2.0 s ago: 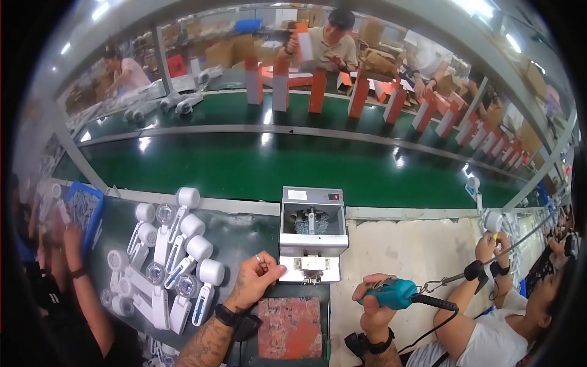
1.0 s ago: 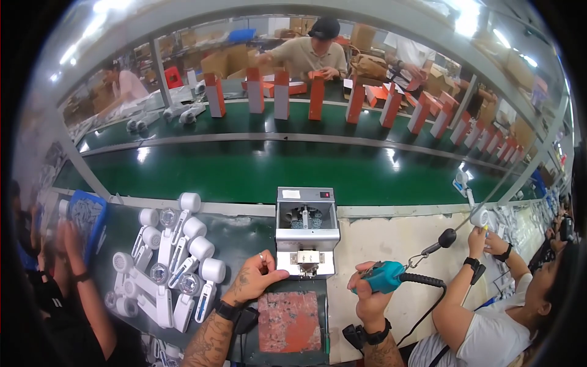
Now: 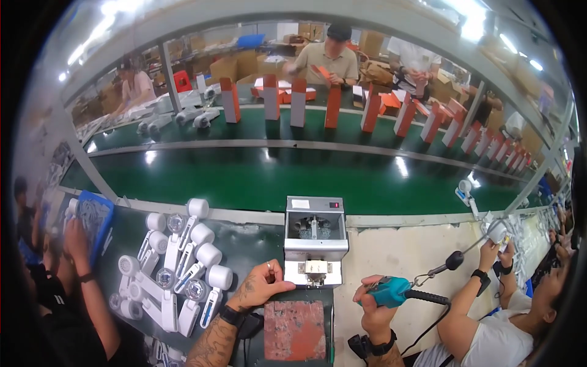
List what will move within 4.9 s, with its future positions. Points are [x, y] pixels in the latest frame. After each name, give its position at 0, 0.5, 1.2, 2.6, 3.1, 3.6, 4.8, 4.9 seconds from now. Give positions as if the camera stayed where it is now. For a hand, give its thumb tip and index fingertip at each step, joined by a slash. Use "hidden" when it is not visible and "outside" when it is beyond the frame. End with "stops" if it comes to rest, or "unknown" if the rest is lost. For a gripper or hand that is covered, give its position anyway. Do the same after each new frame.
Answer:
teal electric screwdriver: [389, 292] [388, 294] [387, 292] [369, 290] [369, 284] [367, 287] [407, 344] [406, 336]
white handheld fan: [497, 233] [497, 233] [497, 233] [497, 233] [497, 233] [497, 233] [407, 308] [387, 323]
left hand: [291, 285]/[279, 281] [291, 285]/[277, 282] [292, 285]/[279, 282] [286, 280]/[274, 280] [286, 276]/[275, 277] [287, 278]/[276, 279] [384, 306]/[382, 297] [365, 324]/[364, 314]
right hand: [361, 294]/[368, 280] [359, 299]/[366, 282] [366, 299]/[366, 272] [343, 295]/[351, 280] [346, 290]/[351, 277] [344, 294]/[347, 282] [389, 354]/[385, 329] [389, 347]/[388, 321]

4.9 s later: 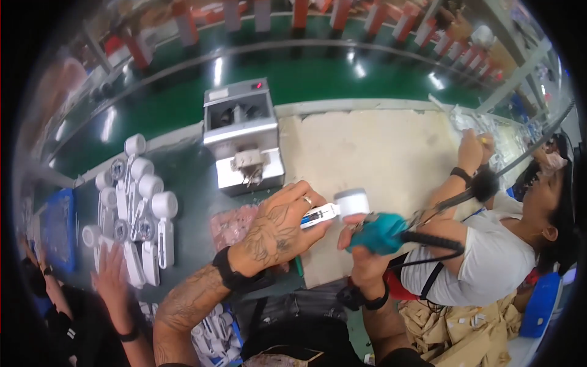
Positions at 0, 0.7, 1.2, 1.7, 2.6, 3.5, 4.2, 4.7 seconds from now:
teal electric screwdriver: [377, 234] [317, 224] [310, 222] [309, 219] [313, 225] [268, 120] [290, 176] [284, 177]
white handheld fan: [332, 210] [252, 232] [249, 237] [249, 235] [251, 236] [251, 231] stops
left hand: [325, 223]/[321, 210] [278, 243]/[277, 225] [277, 248]/[274, 228] [276, 245]/[268, 230] [277, 246]/[271, 227] [271, 241]/[267, 218] stops
right hand: [356, 250]/[353, 217] [324, 242]/[296, 194] [313, 242]/[287, 195] [306, 236]/[283, 192] [309, 249]/[279, 197] [242, 117]/[243, 123] [260, 195]/[262, 177] [254, 196]/[265, 189]

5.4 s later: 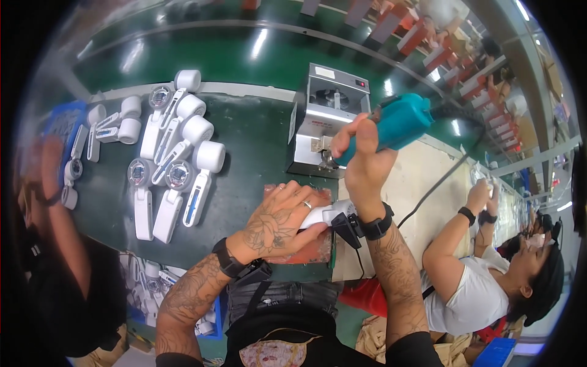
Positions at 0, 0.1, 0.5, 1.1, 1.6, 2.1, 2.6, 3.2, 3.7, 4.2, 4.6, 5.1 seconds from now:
teal electric screwdriver: [389, 128] [380, 133] [407, 200] [403, 201] [458, 224] [431, 180] [419, 191] [407, 192] [413, 197] [406, 196] [405, 197] [409, 194]
white handheld fan: [322, 216] [320, 215] [324, 213] [323, 213] [312, 220] [211, 192] [154, 199] [147, 201] stops
white handheld fan: [202, 182] [202, 182] [202, 182] [202, 182] [202, 182] [199, 172] [160, 172] stops
white handheld fan: [172, 199] [172, 199] [172, 199] [172, 199] [172, 199] [176, 185] [120, 181] [112, 187] stops
white handheld fan: [142, 196] [142, 196] [142, 196] [142, 196] [142, 196] [138, 197] [106, 184] [100, 180] stops
white handheld fan: [182, 150] [182, 150] [182, 150] [182, 150] [182, 150] [182, 150] [164, 139] stops
left hand: [322, 227]/[322, 203] [317, 225]/[318, 203] [318, 223]/[322, 201] [319, 223]/[325, 200] [301, 244]/[316, 224] [217, 202]/[195, 165] [155, 206]/[143, 174] [263, 120]/[277, 123] [280, 148]/[284, 141] [276, 145]/[281, 142] stops
right hand: [368, 120]/[354, 124] [355, 125]/[342, 131] [394, 212]/[367, 186] [370, 211]/[361, 199] [483, 224]/[454, 201] [427, 168]/[414, 162] [410, 187]/[401, 173] [399, 198]/[389, 174] [406, 202]/[392, 176] [391, 203]/[383, 178] stops

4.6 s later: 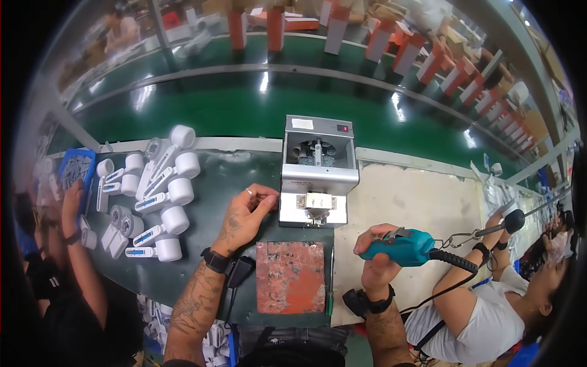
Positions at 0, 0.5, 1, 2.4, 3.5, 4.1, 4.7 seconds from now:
left hand: [272, 198]/[276, 196] [272, 197]/[274, 197] [277, 206]/[275, 196] [288, 221]/[276, 203] [284, 220]/[273, 208] [287, 219]/[275, 209] [286, 219]/[273, 213]
right hand: [382, 261]/[376, 229] [384, 259]/[377, 226] [382, 261]/[375, 229] [380, 262]/[375, 231] [376, 262]/[370, 230] [375, 261]/[371, 228] [367, 255]/[370, 227]

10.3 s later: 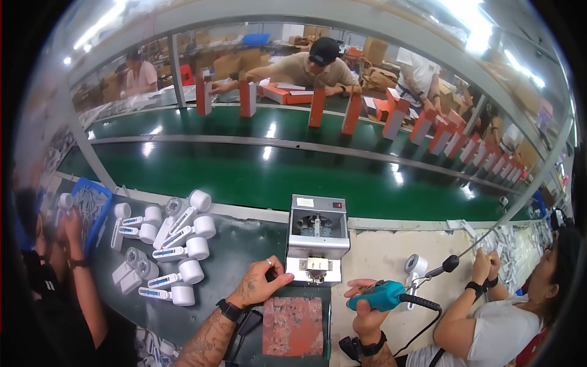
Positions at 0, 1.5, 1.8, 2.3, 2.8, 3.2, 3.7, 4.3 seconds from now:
teal electric screwdriver: [380, 297] [394, 316] [404, 335] [410, 335] [391, 317] [390, 323] [382, 313] [380, 312]
white handheld fan: [415, 274] [415, 274] [415, 274] [398, 288] [324, 304] [326, 315] stops
left hand: [292, 277]/[279, 275] [327, 259]/[317, 263] [423, 284]/[407, 273] [395, 296]/[385, 285] [316, 311]/[317, 296] [321, 322]/[318, 310] stops
right hand: [358, 302]/[361, 280] [368, 324]/[380, 303] [381, 343]/[393, 321] [392, 341]/[399, 315] [384, 327]/[372, 301] [386, 332]/[367, 311] [374, 326]/[358, 306] [369, 328]/[355, 299]

